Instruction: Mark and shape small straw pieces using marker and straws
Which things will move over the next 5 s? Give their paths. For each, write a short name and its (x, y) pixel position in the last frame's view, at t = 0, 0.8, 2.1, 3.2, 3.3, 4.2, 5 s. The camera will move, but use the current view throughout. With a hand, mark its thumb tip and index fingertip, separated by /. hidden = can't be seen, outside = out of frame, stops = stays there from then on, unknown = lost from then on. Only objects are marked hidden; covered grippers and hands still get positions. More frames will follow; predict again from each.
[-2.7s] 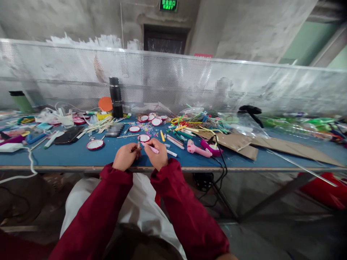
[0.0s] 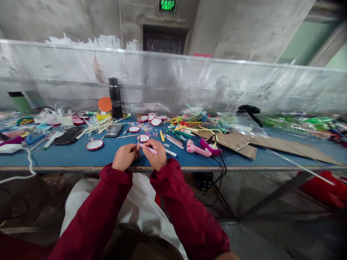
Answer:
left hand: (139, 149)/(139, 155) (138, 143)/(137, 146) (140, 148)/(138, 155) stops

